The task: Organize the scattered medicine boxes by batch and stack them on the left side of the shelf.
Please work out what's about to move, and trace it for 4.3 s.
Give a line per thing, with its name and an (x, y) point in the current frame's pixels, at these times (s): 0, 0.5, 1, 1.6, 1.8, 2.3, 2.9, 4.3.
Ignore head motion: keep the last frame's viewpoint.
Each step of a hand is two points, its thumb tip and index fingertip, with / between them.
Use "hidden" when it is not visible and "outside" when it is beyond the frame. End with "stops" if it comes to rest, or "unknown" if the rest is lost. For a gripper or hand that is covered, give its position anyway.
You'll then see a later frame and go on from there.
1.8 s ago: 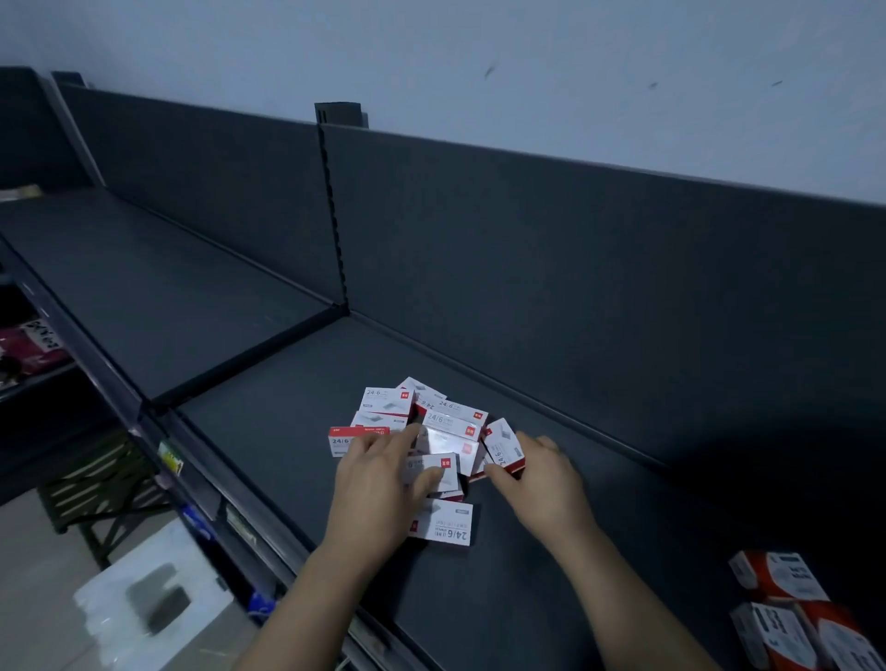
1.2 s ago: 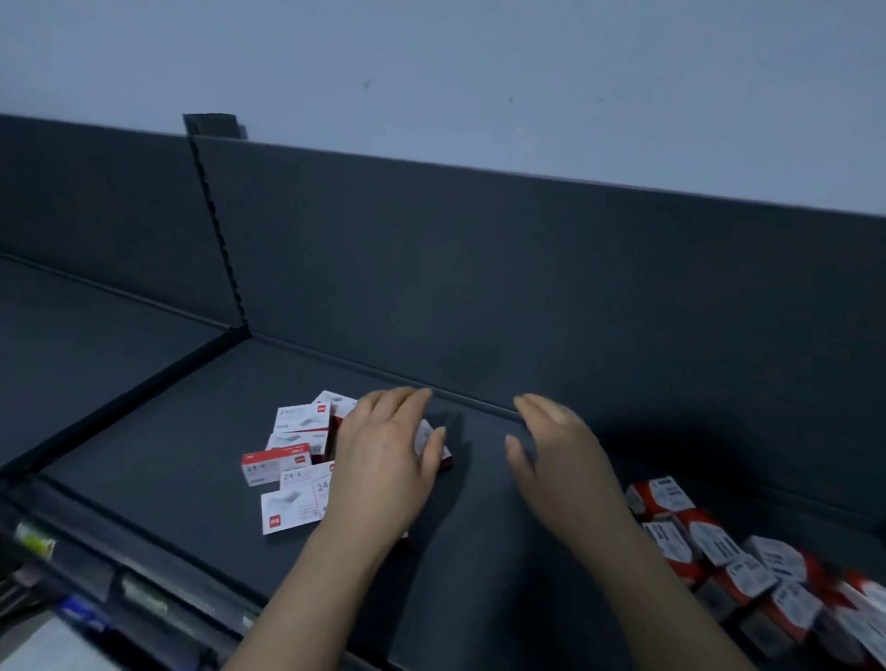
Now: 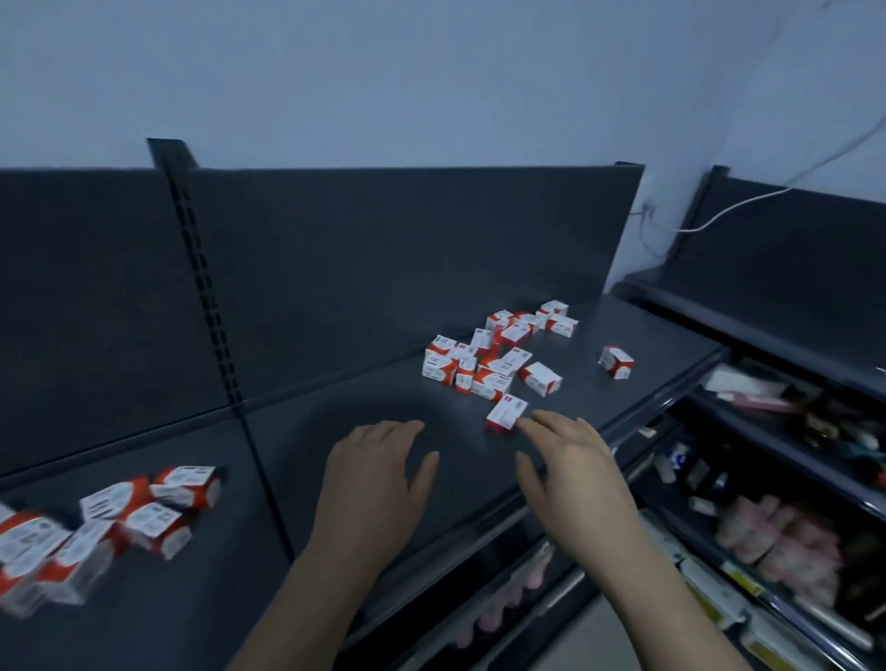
orange and white paper clip box: (523, 322) (523, 322) (523, 322) (536, 324) (540, 316) (514, 332) (353, 478) (63, 553)
orange and white paper clip box: (562, 325) (562, 325) (562, 325) (563, 318) (559, 324) (540, 322) (414, 412) (172, 506)
left hand: (432, 458)/(417, 429) (522, 354)/(514, 339) (542, 310)/(534, 309) (554, 322)/(531, 303) (561, 316)/(537, 292) (535, 341)/(525, 306) (382, 486)/(368, 428) (73, 557)/(41, 544)
right hand: (529, 467)/(525, 448) (583, 374)/(578, 355) (595, 327)/(591, 321) (573, 317)/(573, 314) (569, 327)/(565, 315) (554, 312)/(541, 307) (434, 415)/(419, 398) (191, 505)/(167, 467)

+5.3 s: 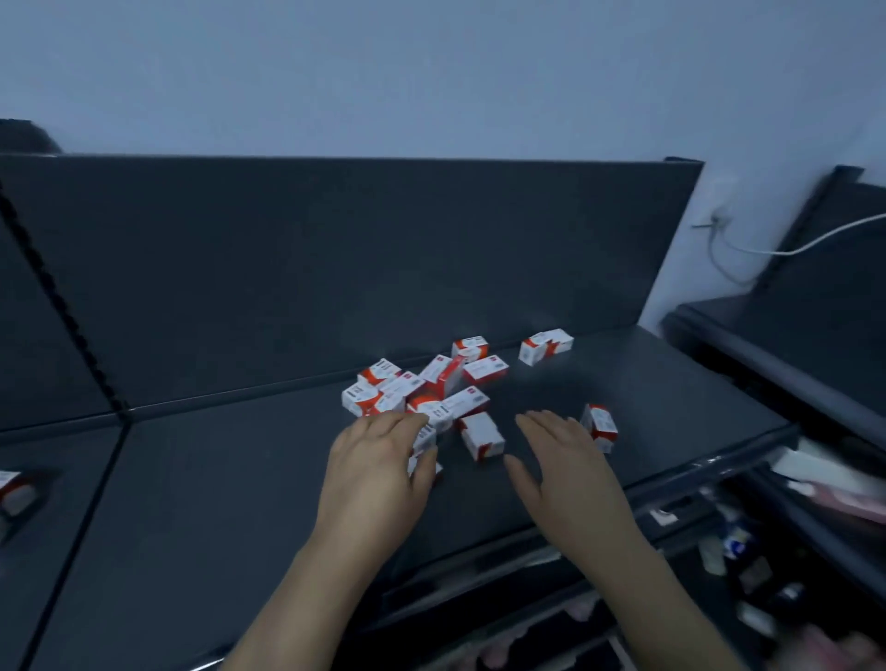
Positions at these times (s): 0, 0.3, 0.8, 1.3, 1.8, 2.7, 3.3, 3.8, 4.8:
orange and white paper clip box: (482, 436) (482, 436) (507, 426) (486, 373) (418, 431) outside outside outside outside
orange and white paper clip box: (599, 426) (599, 426) (591, 418) (550, 377) (474, 380) (30, 561) outside outside outside
left hand: (430, 455)/(429, 427) (506, 437)/(488, 404) (525, 421)/(511, 383) (496, 362)/(508, 363) (444, 422)/(435, 408) outside outside outside (329, 461)/(327, 446)
right hand: (512, 461)/(522, 428) (586, 449)/(591, 426) (591, 425)/(585, 391) (568, 384)/(543, 355) (490, 382)/(461, 357) (65, 555)/outside outside outside (421, 460)/(423, 414)

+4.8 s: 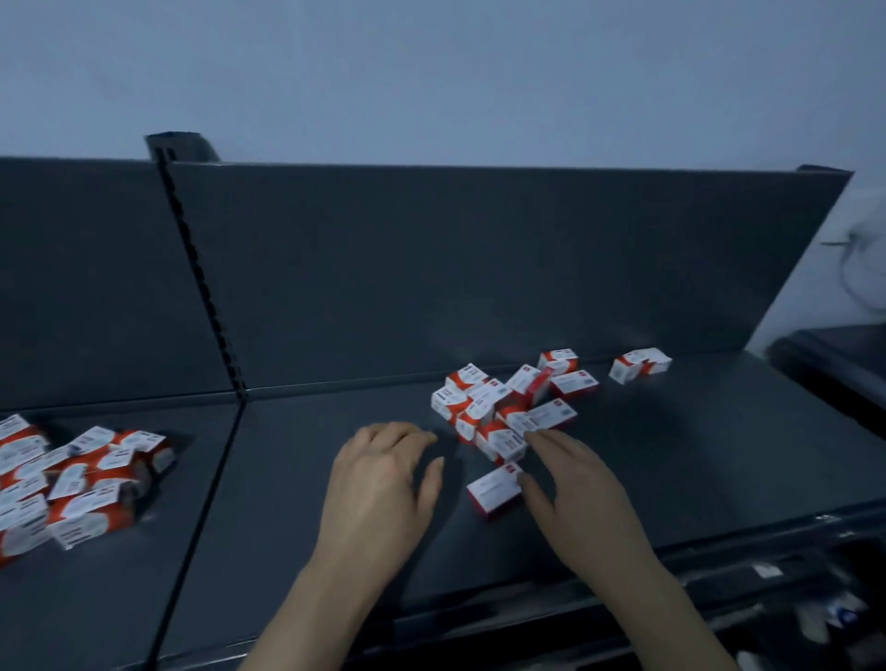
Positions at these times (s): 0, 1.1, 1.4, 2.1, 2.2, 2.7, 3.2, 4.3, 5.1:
orange and white paper clip box: (629, 365) (629, 365) (629, 365) (607, 381) (595, 383) (412, 488) (77, 613) (43, 446) (37, 451)
orange and white paper clip box: (653, 361) (653, 361) (653, 361) (638, 370) (626, 367) (467, 425) (247, 496) (156, 410) hidden
left hand: (434, 464)/(431, 448) (634, 360)/(622, 357) (639, 362)/(626, 359) (624, 375)/(598, 363) (612, 378)/(584, 359) (431, 483)/(401, 467) (81, 608)/(28, 583) (25, 444)/(17, 417) (203, 411)/(197, 391)
right hand: (521, 474)/(522, 427) (700, 381)/(693, 361) (690, 364)/(675, 342) (639, 367)/(623, 356) (627, 366)/(613, 356) (475, 445)/(465, 414) (245, 494)/(243, 481) (160, 403)/(156, 400) (277, 396)/(287, 366)

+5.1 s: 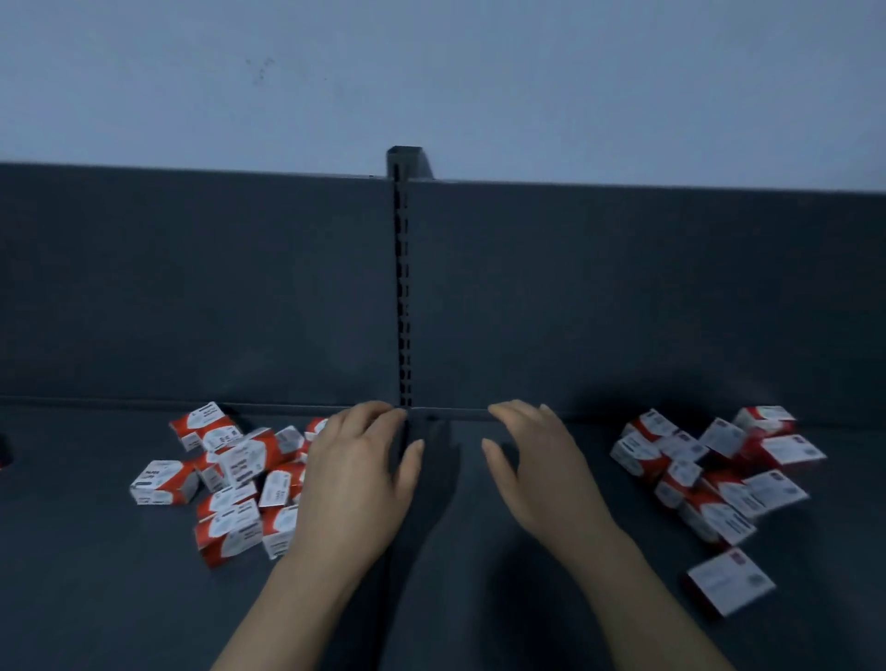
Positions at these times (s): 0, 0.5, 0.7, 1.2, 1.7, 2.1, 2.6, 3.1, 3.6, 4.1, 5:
orange and white paper clip box: (651, 425) (651, 425) (651, 425) (654, 423) (656, 422) (655, 426) (823, 475) (833, 520) (736, 529) outside (174, 515)
orange and white paper clip box: (766, 419) (766, 419) (766, 419) (766, 419) (766, 422) (798, 437) (872, 455) (867, 500) (811, 484) (505, 552) (298, 423)
left hand: (413, 443)/(402, 418) (698, 474)/(680, 445) (757, 463)/(733, 434) (749, 434)/(725, 408) (670, 414)/(652, 399) (683, 422)/(657, 410) (874, 490)/(844, 451) (869, 531)/(837, 486) (766, 557)/(771, 525) outside (178, 512)/(161, 509)
right hand: (485, 436)/(487, 401) (771, 486)/(754, 450) (837, 495)/(818, 467) (841, 452)/(814, 433) (784, 427)/(765, 409) (811, 438)/(791, 420) (881, 459)/(870, 447) (869, 516)/(844, 477) (822, 491)/(803, 464) (516, 590)/(507, 557) (300, 434)/(299, 417)

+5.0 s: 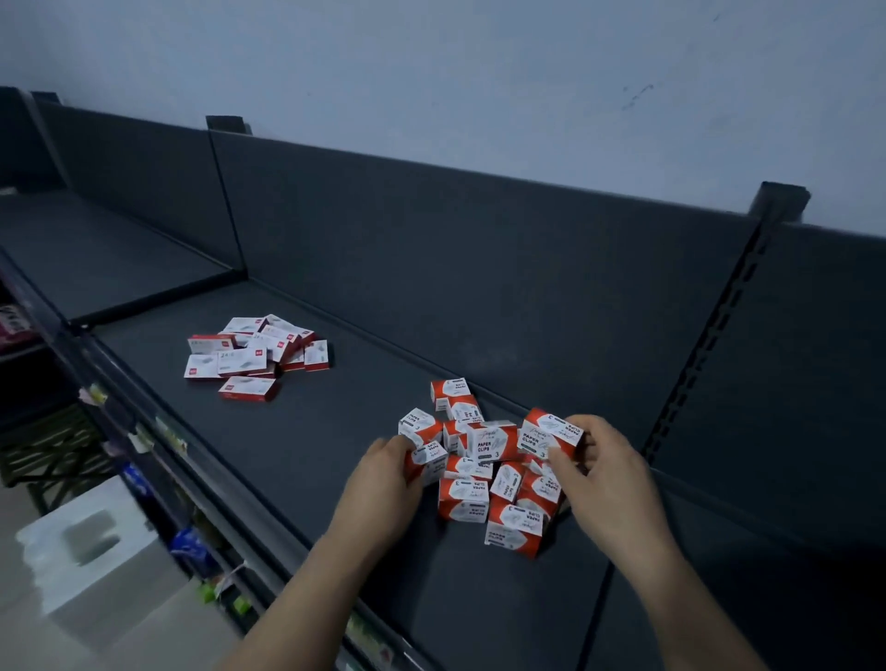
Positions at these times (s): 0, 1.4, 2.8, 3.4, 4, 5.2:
orange and white paper clip box: (551, 434) (535, 447) (535, 447) (535, 447) (535, 447) hidden
orange and white paper clip box: hidden hidden outside outside outside (438, 438)
orange and white paper clip box: outside outside outside outside outside (516, 450)
left hand: (435, 461)/(422, 451) (715, 641)/(703, 575) outside outside outside (461, 437)/(455, 408)
right hand: (552, 446)/(556, 430) outside outside outside outside (519, 450)/(522, 419)

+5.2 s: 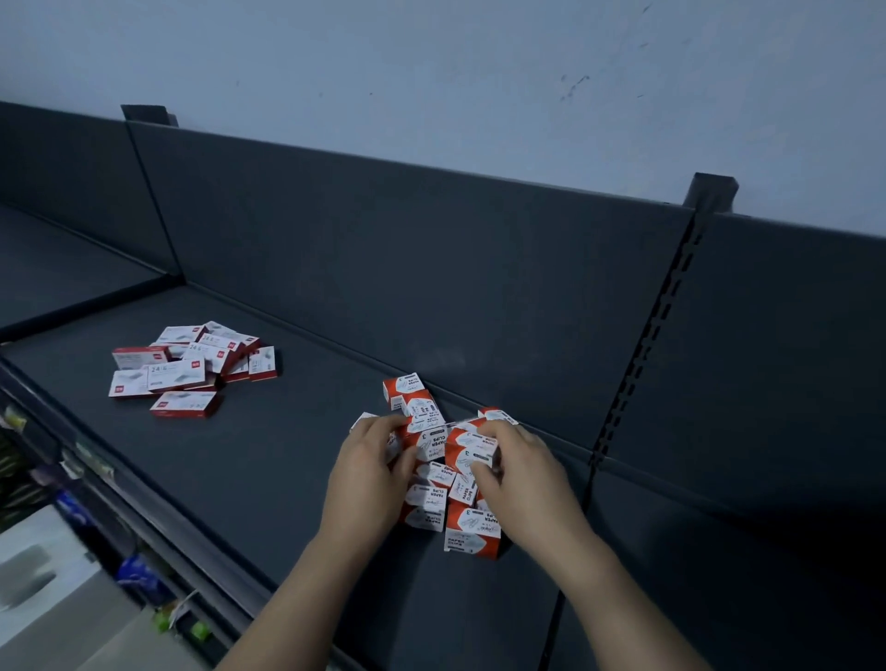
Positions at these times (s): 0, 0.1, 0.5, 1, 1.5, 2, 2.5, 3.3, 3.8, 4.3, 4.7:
flat red and white staple box: outside outside outside outside outside outside outside outside outside (228, 548) (126, 470)
flat red and white staple box: outside outside outside outside outside outside outside outside outside (423, 546) (285, 451)
left hand: (415, 442)/(408, 412) (416, 447)/(407, 412) (426, 462)/(422, 426) (580, 617)/(584, 561) outside outside outside outside outside (218, 571)/(219, 539) (117, 471)/(113, 458)
right hand: (474, 452)/(476, 419) (473, 449)/(473, 411) (493, 465)/(502, 417) outside/(768, 654) outside outside outside outside outside (449, 553)/(400, 491) (300, 447)/(277, 409)

